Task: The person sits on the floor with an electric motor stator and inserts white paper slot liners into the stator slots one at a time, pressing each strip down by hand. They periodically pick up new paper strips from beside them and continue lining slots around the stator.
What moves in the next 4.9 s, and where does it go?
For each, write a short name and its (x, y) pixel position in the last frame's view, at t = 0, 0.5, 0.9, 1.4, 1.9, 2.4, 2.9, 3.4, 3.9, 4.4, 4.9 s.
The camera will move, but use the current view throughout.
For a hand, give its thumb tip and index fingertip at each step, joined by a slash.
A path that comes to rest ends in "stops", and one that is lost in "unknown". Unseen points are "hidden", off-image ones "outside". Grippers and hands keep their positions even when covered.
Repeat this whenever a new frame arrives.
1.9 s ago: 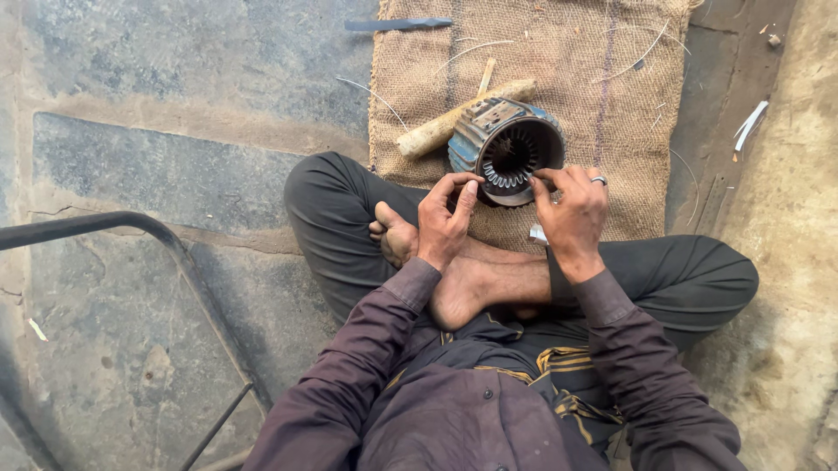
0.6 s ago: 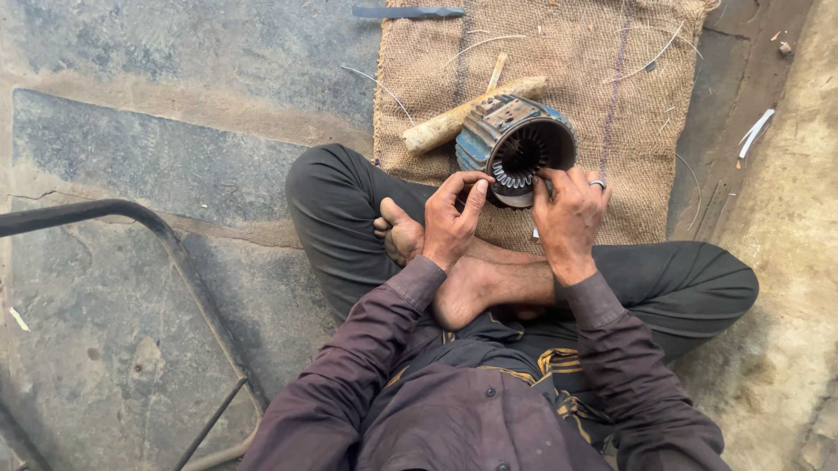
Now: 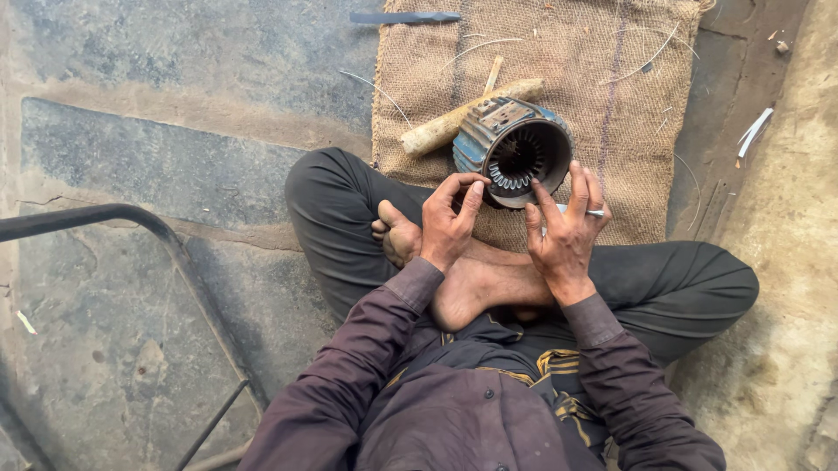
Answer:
white paper slot liner: (560, 208) (560, 222) (577, 203) (517, 212) (520, 214) (539, 172) stops
left hand: (480, 185)/(484, 180) (479, 184)/(482, 180) (481, 185)/(484, 178) (512, 222)/(512, 205) (511, 221)/(512, 203) (498, 197)/(499, 190) stops
right hand: (526, 207)/(536, 184) (557, 218)/(569, 205) (562, 209)/(582, 187) (518, 226)/(524, 203) (527, 224)/(526, 212) (545, 183)/(552, 175) (537, 175)/(547, 167) (535, 174)/(547, 167) (535, 174)/(546, 167) (537, 180)/(546, 173) (537, 174)/(545, 165)

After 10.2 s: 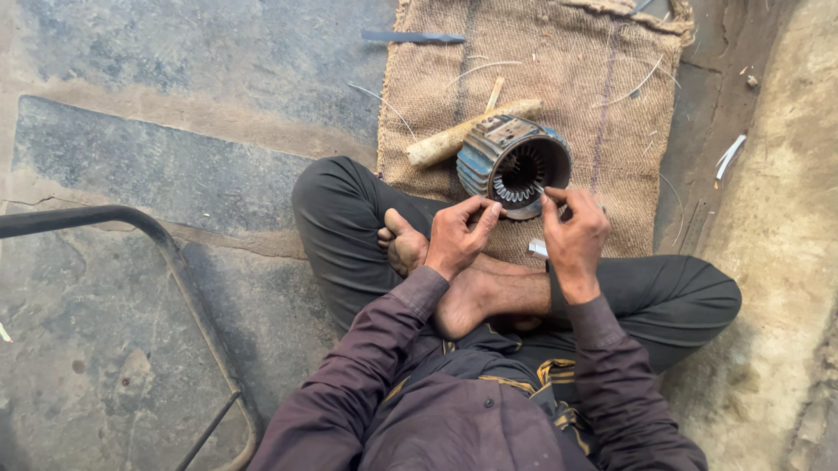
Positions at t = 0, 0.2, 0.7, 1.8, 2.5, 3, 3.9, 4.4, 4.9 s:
right hand: (543, 199)/(549, 193) (544, 199)/(550, 192) (544, 197)/(551, 193) (542, 202)/(560, 183) (547, 188)/(563, 182) (547, 194)/(556, 193) (539, 211)/(551, 193) (533, 212)/(544, 197) (535, 206)/(542, 196)

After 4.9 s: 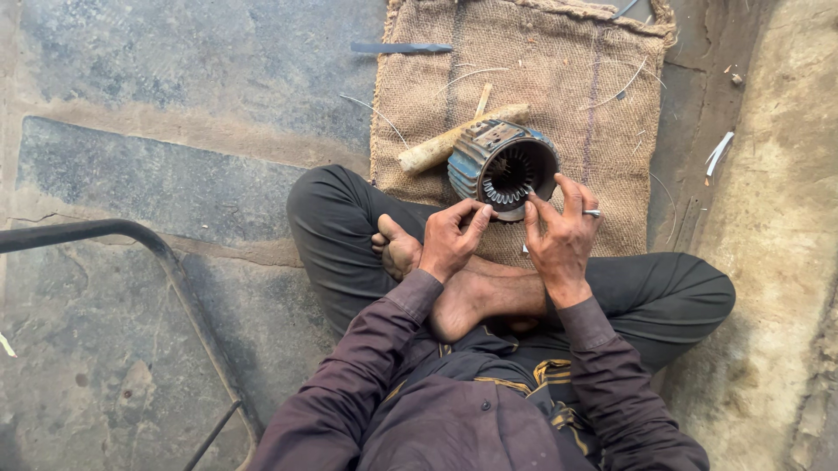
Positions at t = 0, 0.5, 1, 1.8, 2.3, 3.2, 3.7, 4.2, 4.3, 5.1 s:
white paper slot liner: hidden hidden hidden hidden hidden (561, 219) (565, 211) (555, 197) (554, 203) (591, 149)
left hand: (490, 209)/(491, 211) (489, 209)/(491, 210) (489, 209)/(491, 211) (488, 209)/(489, 211) (487, 210)/(488, 212) (487, 209)/(489, 211) (487, 207)/(488, 210) (479, 257)/(470, 250) (488, 260)/(481, 254) (494, 145)/(494, 127)
right hand: (526, 208)/(532, 198) (532, 198)/(538, 190) (532, 200)/(537, 193) (558, 217)/(564, 206) (525, 246)/(534, 237) (554, 221)/(556, 210) (571, 205)/(569, 196) (561, 196)/(558, 186) (561, 191)/(549, 186) (574, 145)/(579, 145)

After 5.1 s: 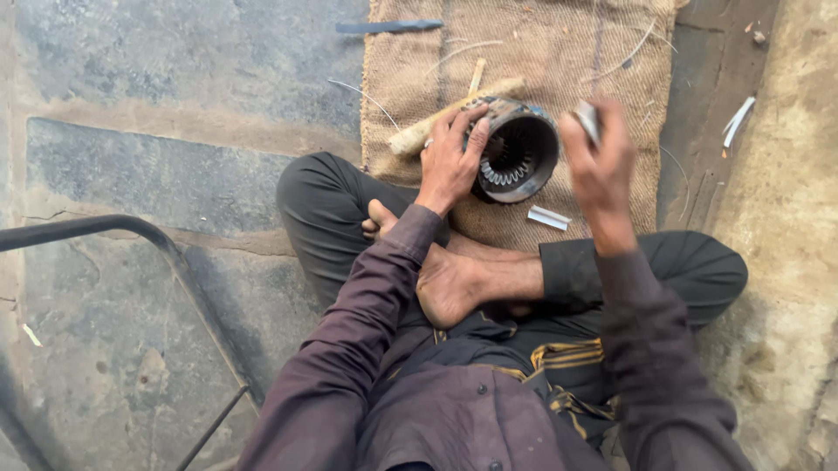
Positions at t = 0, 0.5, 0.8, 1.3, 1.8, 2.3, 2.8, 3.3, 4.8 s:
white paper slot liner: (588, 123) (546, 93) (550, 94) (550, 92) (545, 93) (550, 92) (589, 79) (543, 216) (528, 168)
left hand: (485, 124)/(487, 105) (477, 119)/(465, 100) (477, 113)/(487, 122) (473, 99)/(496, 116) (471, 102)/(487, 120) (433, 140)/(422, 117) (454, 135)/(439, 115) (450, 127)/(438, 111) (495, 167)/(465, 102)
right hand: (569, 120)/(576, 119) (527, 69)/(522, 88) (533, 75)/(528, 95) (533, 72)/(527, 92) (528, 74)/(524, 94) (537, 70)/(527, 87) (580, 48)/(555, 59) (533, 214)/(544, 211) (525, 171)/(534, 168)

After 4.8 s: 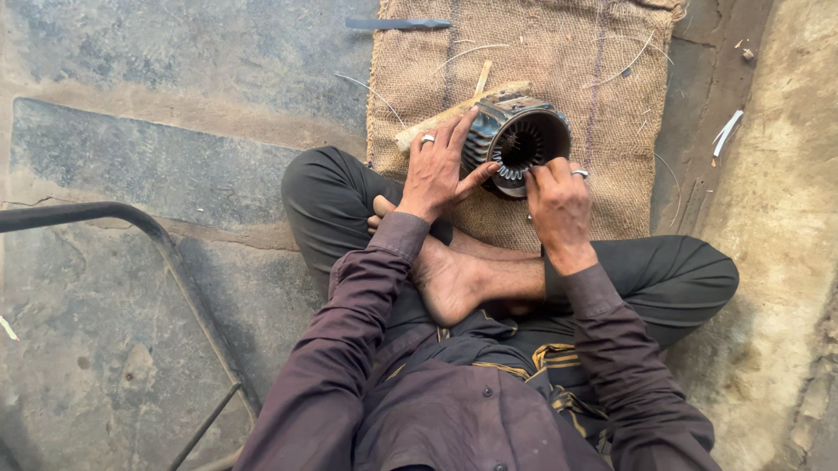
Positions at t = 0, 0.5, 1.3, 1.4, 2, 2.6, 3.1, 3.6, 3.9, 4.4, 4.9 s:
white paper slot liner: (532, 170) (548, 175) (548, 170) (556, 166) (555, 166) (539, 162) (539, 161) (541, 164) stops
right hand: (529, 172)/(537, 170) (542, 180)/(551, 167) (543, 168)/(549, 166) (556, 167)/(562, 166) (550, 169)/(558, 162) (541, 166)/(546, 157) (541, 167)/(545, 159) (541, 166)/(546, 160) (539, 167)/(542, 155) (551, 148)/(560, 129) (546, 170)/(554, 164)

